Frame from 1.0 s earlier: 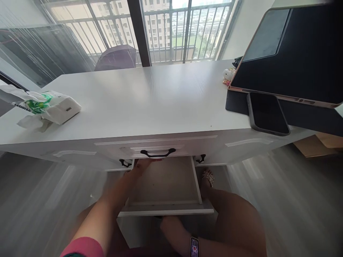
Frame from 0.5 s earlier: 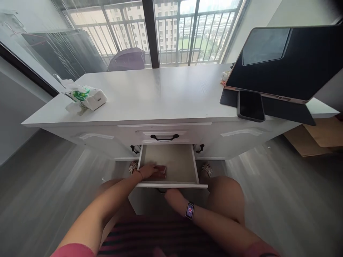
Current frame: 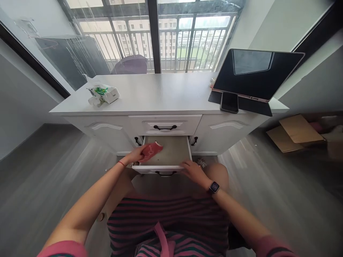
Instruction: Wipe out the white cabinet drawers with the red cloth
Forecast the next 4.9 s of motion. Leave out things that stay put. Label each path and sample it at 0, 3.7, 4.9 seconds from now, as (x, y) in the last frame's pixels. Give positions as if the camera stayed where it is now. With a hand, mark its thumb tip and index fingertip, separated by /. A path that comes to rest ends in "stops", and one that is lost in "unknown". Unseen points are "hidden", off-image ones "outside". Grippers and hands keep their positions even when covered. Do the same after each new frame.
red cloth with white print: (151, 151) (136, 174) (134, 173)
white drawer with black handle: (163, 168) (165, 151) hidden
left hand: (143, 156)/(149, 147) (132, 172)/(131, 169) (132, 167)/(129, 166)
right hand: (183, 171)/(179, 166) (170, 161)/(169, 156) unknown

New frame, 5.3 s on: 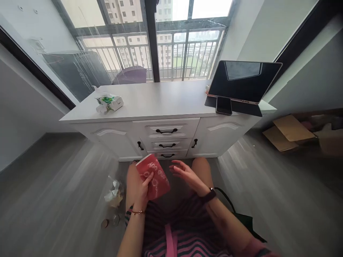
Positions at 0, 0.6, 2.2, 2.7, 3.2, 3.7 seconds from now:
red cloth with white print: (153, 176) (156, 180) (152, 199) (170, 190) (196, 210) (188, 184)
left hand: (152, 171)/(149, 167) (150, 191)/(143, 178) (149, 190)/(153, 185) (156, 188)/(158, 179) (151, 192)/(157, 188) (156, 194)/(161, 194)
right hand: (173, 166)/(171, 161) (157, 194)/(160, 181) (153, 206)/(149, 187) (174, 193)/(171, 182) (199, 216)/(199, 205) (189, 182)/(190, 177)

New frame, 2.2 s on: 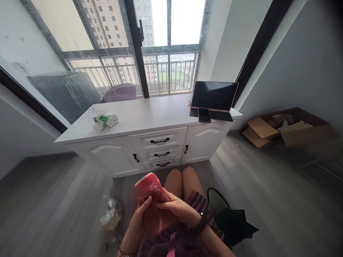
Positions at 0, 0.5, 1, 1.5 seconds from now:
red cloth with white print: (155, 203) (169, 193) (195, 209) (185, 187)
left hand: (151, 196)/(154, 191) (157, 194)/(157, 186) (152, 200)/(157, 196) (157, 203)/(161, 202)
right hand: (157, 206)/(151, 192) (173, 193)/(169, 186) (197, 214)/(196, 205) (185, 184)/(186, 180)

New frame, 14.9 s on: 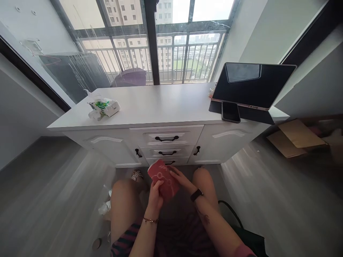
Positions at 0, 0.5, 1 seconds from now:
red cloth with white print: (163, 179) (180, 167) (195, 164)
right hand: (170, 172)/(166, 166) (182, 166)/(182, 160) (195, 163)/(199, 160)

